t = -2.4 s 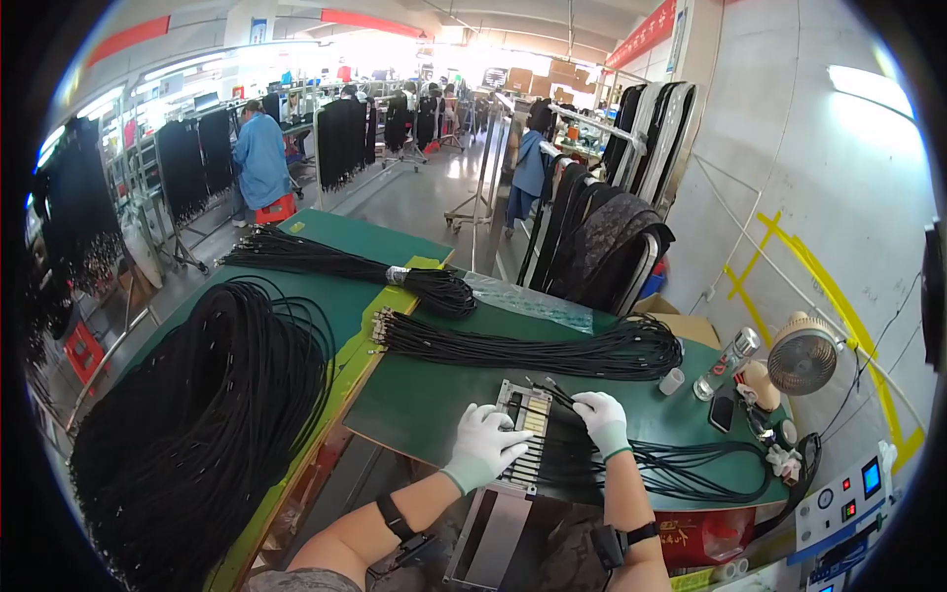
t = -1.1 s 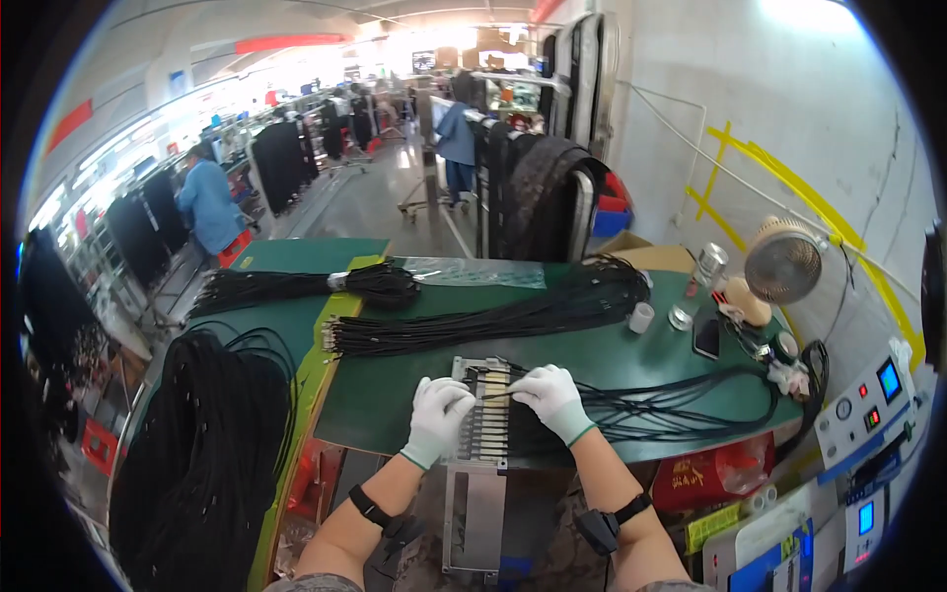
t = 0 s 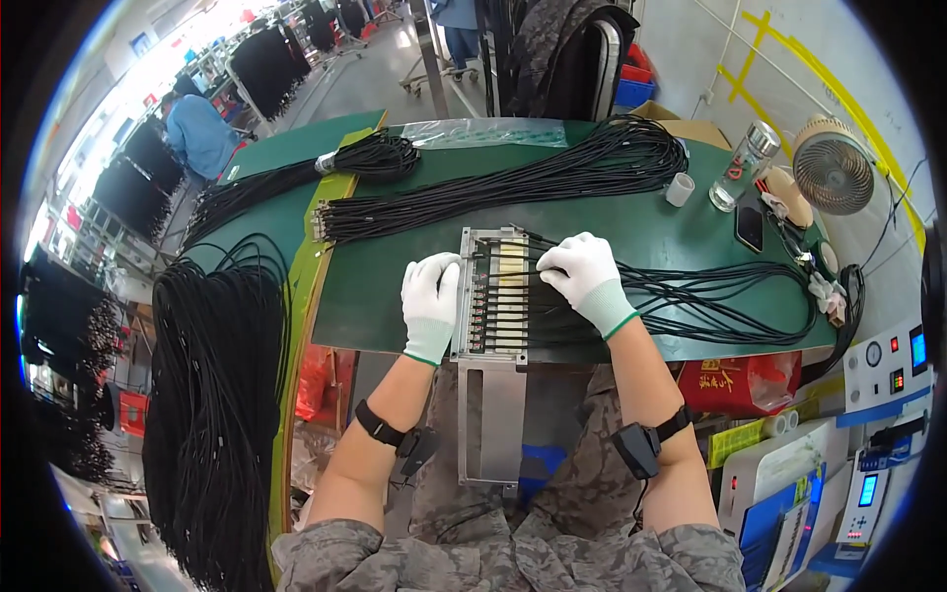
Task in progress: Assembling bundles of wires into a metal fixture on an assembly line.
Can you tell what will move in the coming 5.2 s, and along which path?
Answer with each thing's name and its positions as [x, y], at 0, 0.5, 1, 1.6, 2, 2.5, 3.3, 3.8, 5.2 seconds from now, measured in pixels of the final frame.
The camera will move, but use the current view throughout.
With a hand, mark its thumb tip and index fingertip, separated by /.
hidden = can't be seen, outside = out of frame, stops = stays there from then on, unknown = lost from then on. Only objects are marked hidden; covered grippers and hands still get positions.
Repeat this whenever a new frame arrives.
left hand: [452, 268]/[453, 262] [500, 284]/[497, 264] [473, 268]/[470, 260] [467, 272]/[468, 271] [458, 265]/[459, 261] [452, 263]/[456, 253] [471, 258]/[464, 248] [466, 263]/[466, 265] [489, 263]/[483, 246]
right hand: [544, 273]/[547, 269] [537, 276]/[539, 272] [545, 254]/[550, 251] [518, 273]/[523, 264] [524, 272]/[523, 265] [536, 264]/[533, 261] [537, 249]/[542, 240] [506, 271]/[506, 256] [539, 249]/[531, 249]

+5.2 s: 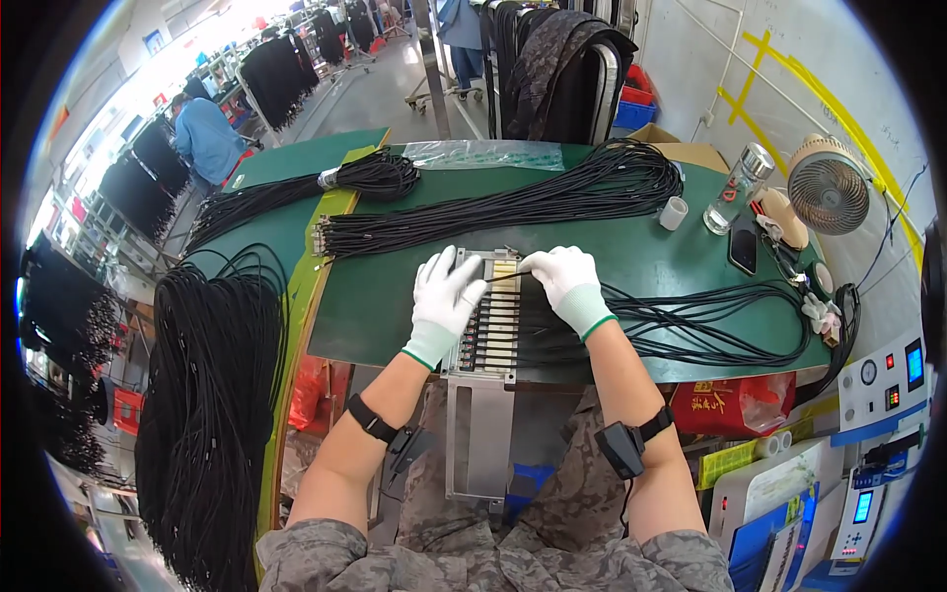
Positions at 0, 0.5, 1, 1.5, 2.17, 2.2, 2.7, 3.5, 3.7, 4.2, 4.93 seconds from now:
small bunch of looped black cables: [681, 321] [681, 320] [680, 322] [681, 321] [687, 321] [687, 321] [701, 330] [675, 320] [680, 321] [678, 318] [688, 333]
left hand: [483, 286]/[478, 269] [461, 280]/[451, 288] [453, 274]/[454, 270] [462, 275]/[466, 267] [496, 298]/[496, 280] [496, 298]/[497, 279] [499, 281]/[495, 275] [445, 270]/[446, 261] [451, 270]/[456, 260] [488, 286]/[489, 267] [332, 300]/[318, 276]
right hand: [533, 273]/[524, 273] [519, 292]/[512, 285] [538, 277]/[525, 274] [535, 276]/[526, 274] [545, 267]/[546, 265] [550, 261]/[554, 259] [525, 284]/[529, 271] [527, 268]/[528, 265] [533, 270]/[533, 267] [523, 280]/[515, 275] [590, 305]/[589, 282]

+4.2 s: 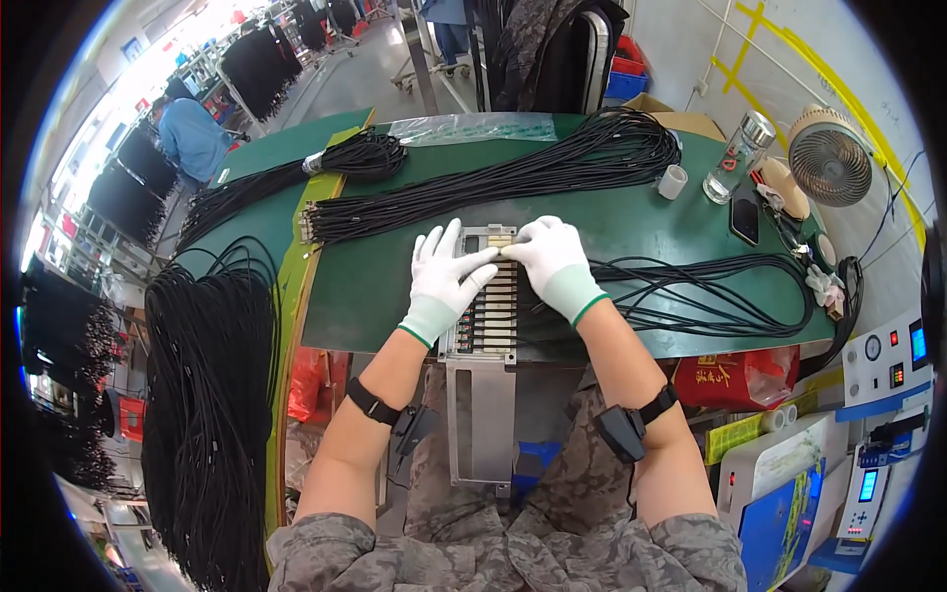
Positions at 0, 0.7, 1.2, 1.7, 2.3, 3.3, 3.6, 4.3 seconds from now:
single black cable: hidden hidden hidden hidden [243, 474] [266, 401] [314, 354] [219, 412]
small bunch of looped black cables: [684, 293] [695, 309] stops
left hand: [485, 265]/[484, 245] [321, 290]/[306, 266] [169, 313]/[168, 317] unknown
right hand: [521, 256]/[511, 251] [592, 280]/[590, 256] [562, 303]/[562, 287] [371, 394]/[361, 367] [276, 477]/[270, 469] [506, 301]/[481, 309] [468, 331]/[445, 334] [512, 257]/[483, 271]

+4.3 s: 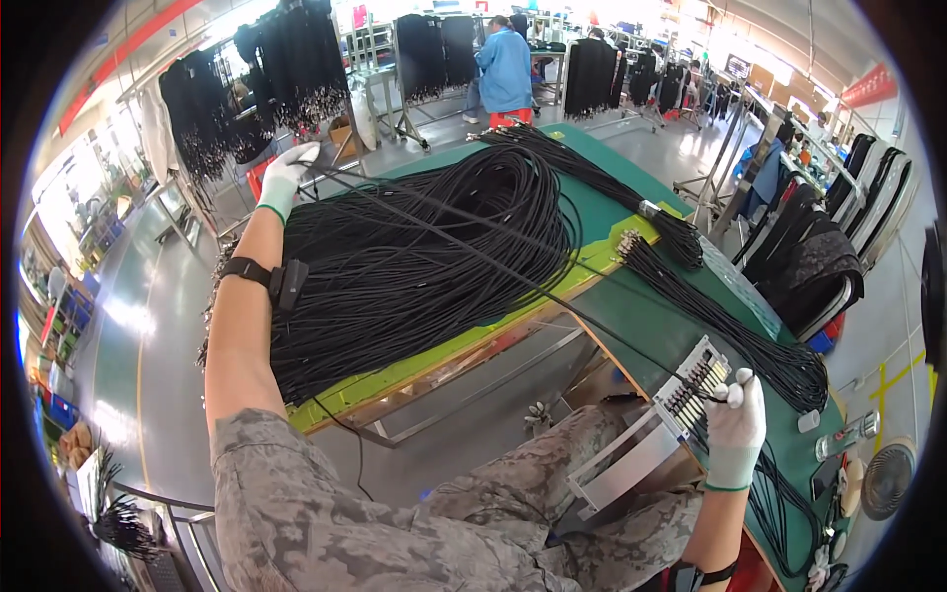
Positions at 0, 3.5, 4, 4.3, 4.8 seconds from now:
single black cable: [503, 268] outside outside outside [797, 481]

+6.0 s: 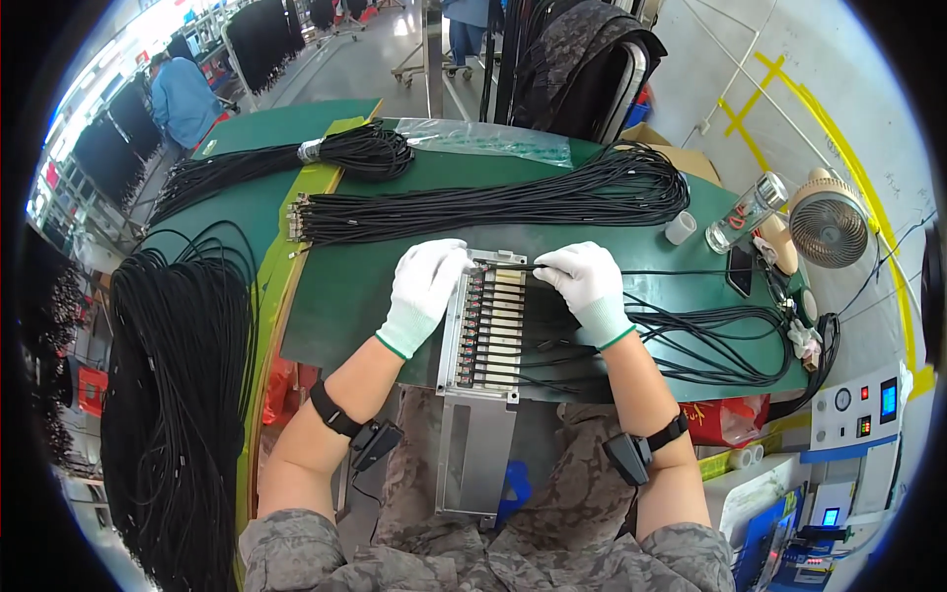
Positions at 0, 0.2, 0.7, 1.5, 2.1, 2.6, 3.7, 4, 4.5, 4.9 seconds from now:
hinged metal fixture lid: [475, 453] [475, 453] [475, 453] [475, 453] [475, 453] [475, 453] [475, 453] [475, 453] [482, 427] [486, 407]
single black cable: [651, 271] [646, 272] [641, 272] [642, 271] [642, 280] [639, 301] [636, 300] hidden hidden hidden
left hand: [467, 270]/[464, 259] [467, 266]/[462, 265] [458, 260]/[457, 258] [501, 301]/[502, 278] [480, 268]/[468, 268] [453, 251]/[449, 248] [500, 291]/[502, 265] [503, 287]/[507, 264] [478, 252]/[483, 237] [504, 256]/[507, 234]
right hand: [539, 273]/[542, 260] [528, 280]/[528, 268] [533, 270]/[532, 264] [538, 260]/[540, 255] [503, 278]/[510, 267] [531, 266]/[536, 264] [537, 275]/[528, 267] [526, 282]/[523, 255] [529, 353]/[533, 338] [457, 469]/[466, 459]

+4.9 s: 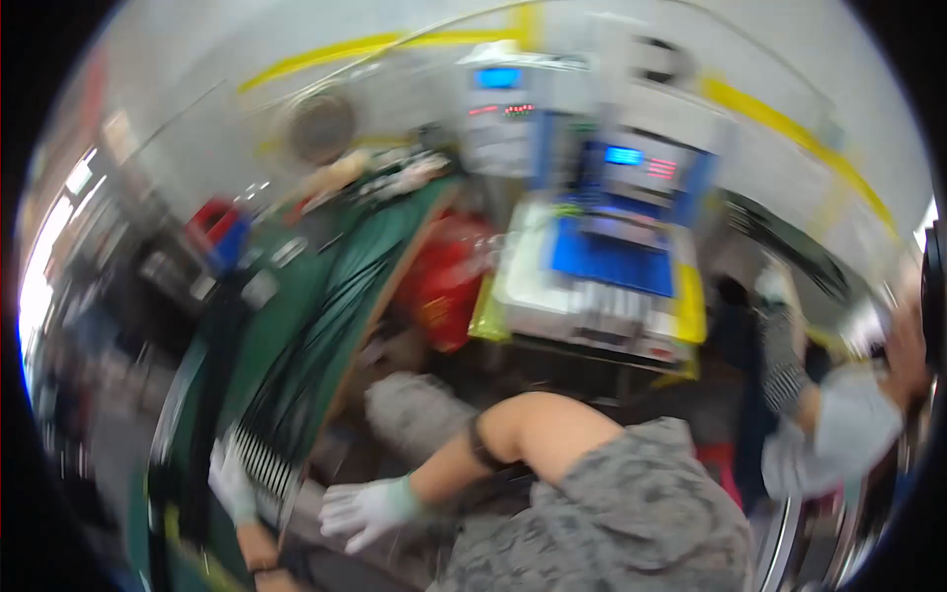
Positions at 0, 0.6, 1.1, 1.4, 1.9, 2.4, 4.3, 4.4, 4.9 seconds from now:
hinged metal fixture lid: [308, 511] [244, 474] [249, 476] [249, 476] [249, 476] [249, 476] hidden hidden hidden
left hand: [230, 448]/[223, 437] [200, 489]/[194, 471] [221, 476]/[209, 463] [223, 479]/[211, 465] [233, 471]/[217, 461] [234, 466]/[219, 458] [210, 472]/[202, 461] stops
right hand: [372, 546]/[348, 540] [241, 464]/[231, 446] [305, 448]/[288, 423] [311, 451]/[296, 424] [319, 438]/[304, 412] [317, 437]/[301, 408] [338, 361]/[348, 395] [326, 371]/[342, 404] [317, 368]/[316, 396]

